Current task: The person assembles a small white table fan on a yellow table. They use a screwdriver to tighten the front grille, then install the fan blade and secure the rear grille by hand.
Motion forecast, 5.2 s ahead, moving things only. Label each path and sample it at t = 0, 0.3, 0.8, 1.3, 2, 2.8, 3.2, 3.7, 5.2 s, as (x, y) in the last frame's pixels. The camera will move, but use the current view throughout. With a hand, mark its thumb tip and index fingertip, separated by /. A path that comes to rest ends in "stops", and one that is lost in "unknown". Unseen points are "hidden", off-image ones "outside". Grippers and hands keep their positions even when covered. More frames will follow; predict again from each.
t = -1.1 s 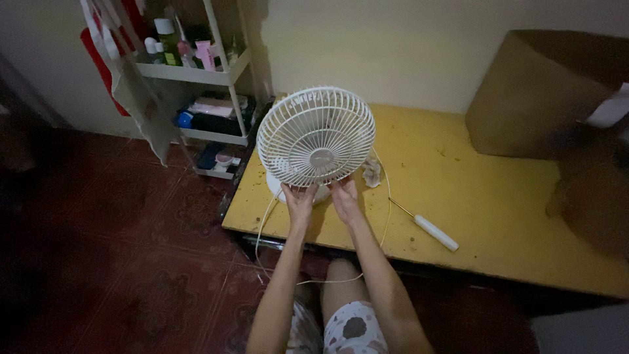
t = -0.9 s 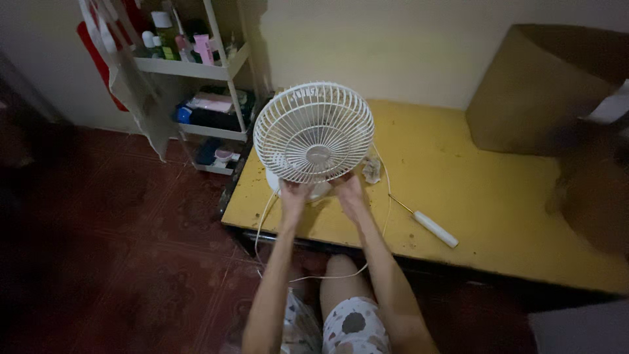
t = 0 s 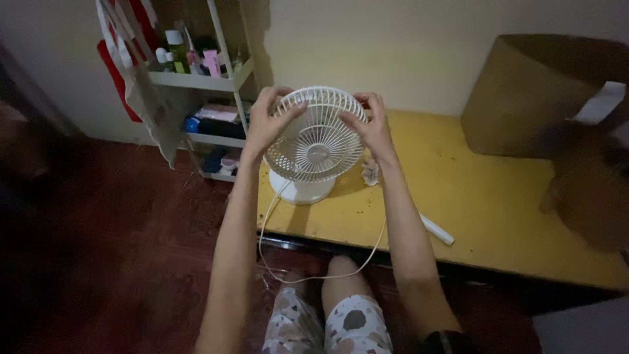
white power cord: (316, 277) (316, 277) (316, 277) (318, 274) (259, 259) (330, 84) (374, 67) (342, 76) (234, 155)
left hand: (303, 110)/(292, 96) (233, 99)/(235, 83) (302, 177)/(294, 159) (275, 216)/(266, 217) (197, 153)/(222, 139) (193, 131)/(198, 128) (250, 145)/(257, 142) (282, 167)/(283, 162) (287, 192)/(287, 196)
right hand: (341, 118)/(354, 102) (387, 116)/(387, 101) (355, 148)/(373, 127) (357, 205)/(356, 201) (281, 279)/(278, 235) (465, 40)/(478, 33) (387, 12)/(380, 14) (346, 99)/(341, 100) (450, 168)/(450, 152)

